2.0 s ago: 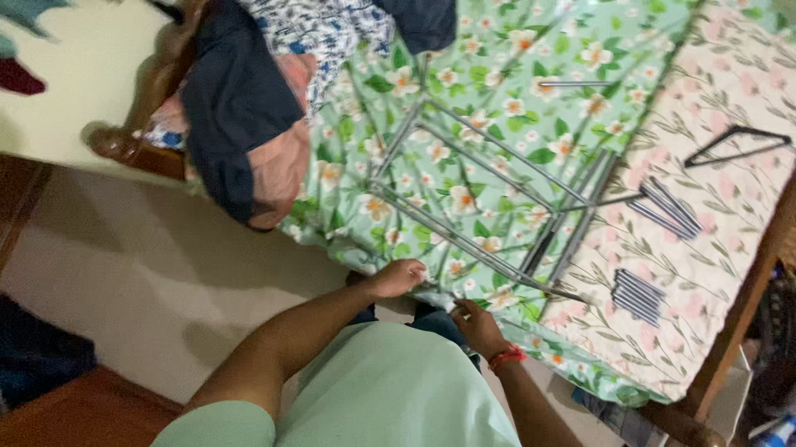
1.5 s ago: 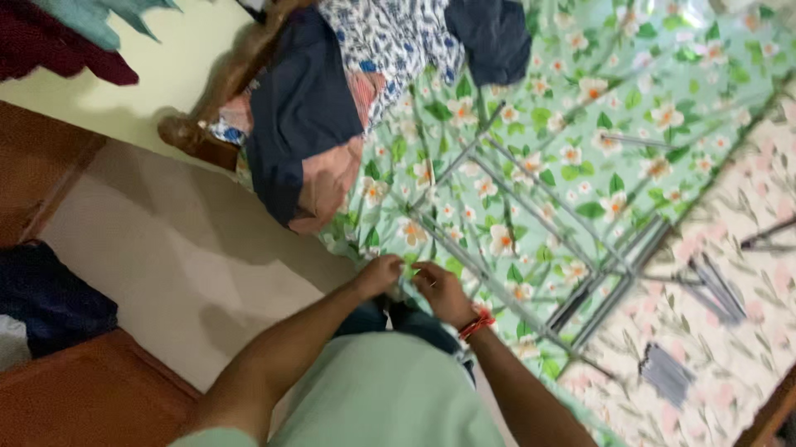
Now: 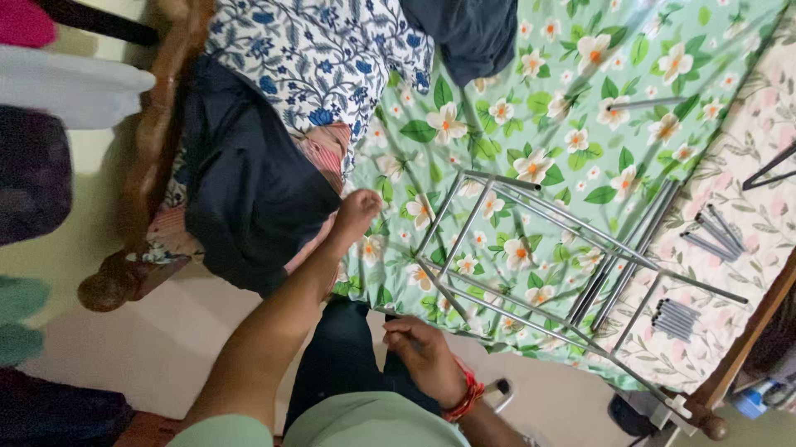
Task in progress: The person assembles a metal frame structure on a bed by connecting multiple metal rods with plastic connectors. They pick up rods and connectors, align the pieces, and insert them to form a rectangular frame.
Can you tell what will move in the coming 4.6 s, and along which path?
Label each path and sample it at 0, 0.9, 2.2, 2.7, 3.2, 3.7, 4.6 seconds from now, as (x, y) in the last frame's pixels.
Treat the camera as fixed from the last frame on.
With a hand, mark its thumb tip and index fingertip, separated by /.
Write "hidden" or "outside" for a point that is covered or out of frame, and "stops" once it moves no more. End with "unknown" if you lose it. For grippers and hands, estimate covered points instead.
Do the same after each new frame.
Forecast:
metal rod frame: (541, 267) (541, 267) (544, 283) (545, 282) (544, 280) (545, 282) (517, 271)
white plastic connector: hidden (548, 306) (526, 209) (525, 208) (523, 210) (518, 209) (515, 205)
left hand: (380, 204)/(379, 201) (514, 272)/(511, 259) (505, 195)/(507, 184) (508, 198)/(508, 186) (507, 198)/(510, 186) (506, 198)/(511, 189) (432, 203)/(429, 176)
right hand: (393, 337)/(386, 330) (539, 293)/(549, 275) (534, 207)/(529, 195) (532, 207)/(530, 195) (530, 208)/(527, 196) (522, 210)/(516, 202) (526, 251)/(543, 226)

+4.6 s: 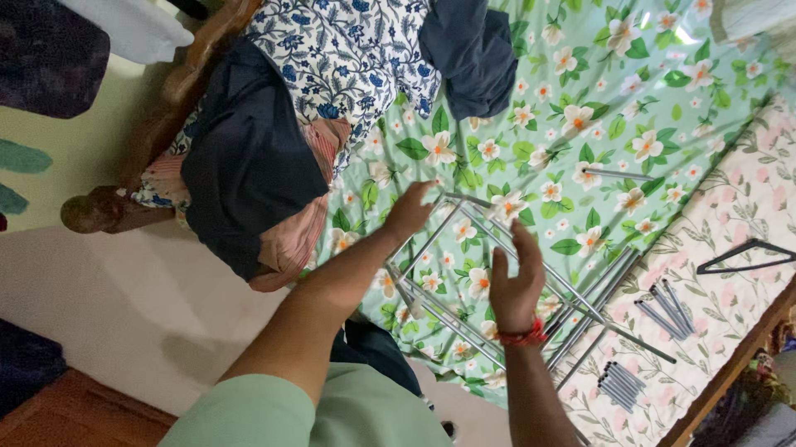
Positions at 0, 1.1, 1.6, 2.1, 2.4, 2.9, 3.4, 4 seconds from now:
white plastic connector: hidden hidden (368, 198) (480, 346) (519, 413) outside outside (634, 424)
left hand: (426, 208)/(429, 184) (368, 151)/(368, 148) (369, 195)/(375, 190) (477, 355)/(482, 349) (521, 445)/(528, 422) outside outside (600, 404)/(608, 379)
right hand: (496, 249)/(515, 228) (436, 256)/(431, 251) (438, 278)/(435, 270) (476, 385)/(506, 369) outside outside outside outside/(661, 438)

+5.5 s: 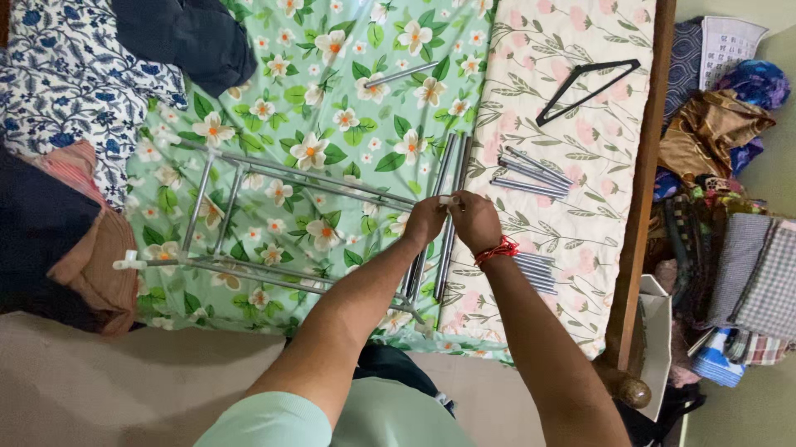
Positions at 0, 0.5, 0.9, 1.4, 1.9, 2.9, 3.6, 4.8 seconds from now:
long metal rod: (453, 217) (453, 217) (453, 217) (479, 194) (507, 200) (199, 268) (305, 276) (304, 285)
white plastic connector: (129, 262) (129, 262) (129, 262) (129, 262) (129, 262) hidden (174, 243) (172, 251)
white plastic connector: (448, 202) (468, 193) stops
left hand: (448, 206)/(451, 202) (419, 241)/(418, 228) (406, 260)/(405, 253) (393, 279)/(393, 273) (411, 276)/(410, 268) (116, 197)/(134, 192) (170, 253)/(155, 235) (163, 257)/(158, 238)
right hand: (450, 203)/(452, 194) (473, 281)/(476, 276) (447, 286)/(452, 278) (442, 271)/(446, 269) (498, 272)/(503, 261) (327, 350)/(331, 336) (363, 290)/(365, 279) (354, 292)/(360, 284)

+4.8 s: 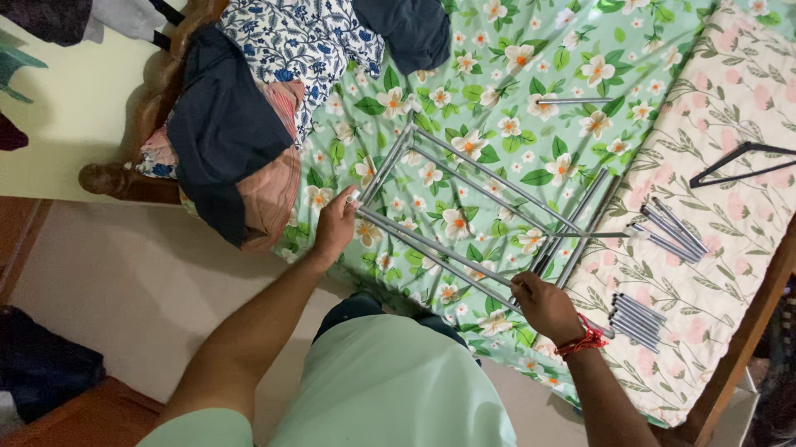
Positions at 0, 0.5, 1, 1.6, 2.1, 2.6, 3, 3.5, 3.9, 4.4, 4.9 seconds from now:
long metal rod: (473, 266) (473, 271) (468, 264) (470, 265) (465, 261) (469, 262) (458, 266) (469, 256) (477, 272) (504, 288) (518, 291)
white plastic connector: (353, 199) (352, 198) (349, 196) (349, 199) (348, 198) (349, 199) (347, 199) (344, 195) (362, 205) (381, 207) (381, 207)
white plastic connector: hidden hidden hidden hidden hidden hidden hidden hidden (579, 340) (565, 347) (560, 340)
left hand: (356, 202)/(354, 185) (354, 201)/(352, 187) (353, 199)/(352, 188) (357, 195)/(355, 194) (354, 195)/(354, 194) (354, 198)/(353, 195) (353, 199)/(354, 194) (345, 199)/(346, 187) (356, 203)/(336, 174) (531, 305)/(547, 289) (538, 324)/(550, 321)
right hand: (514, 287)/(516, 282) (500, 289)/(505, 285) (497, 278)/(500, 285) (492, 286)/(496, 280) (487, 281)/(490, 290) (484, 280)/(488, 276) (482, 279)/(483, 285) (496, 283)/(499, 272) (610, 325)/(607, 316) (580, 353)/(591, 343) (581, 353)/(591, 341)

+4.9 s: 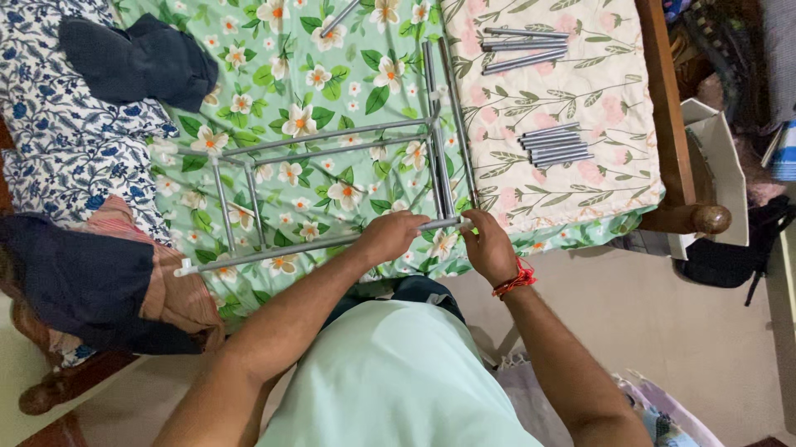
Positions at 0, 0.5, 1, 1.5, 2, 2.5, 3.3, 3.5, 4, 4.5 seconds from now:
left hand: (417, 234)/(428, 221) (416, 233)/(427, 222) (415, 236)/(427, 225) (413, 239)/(424, 230) (412, 242)/(423, 233) (427, 239)/(430, 235) (446, 234)/(450, 232) (445, 235)/(448, 233) stops

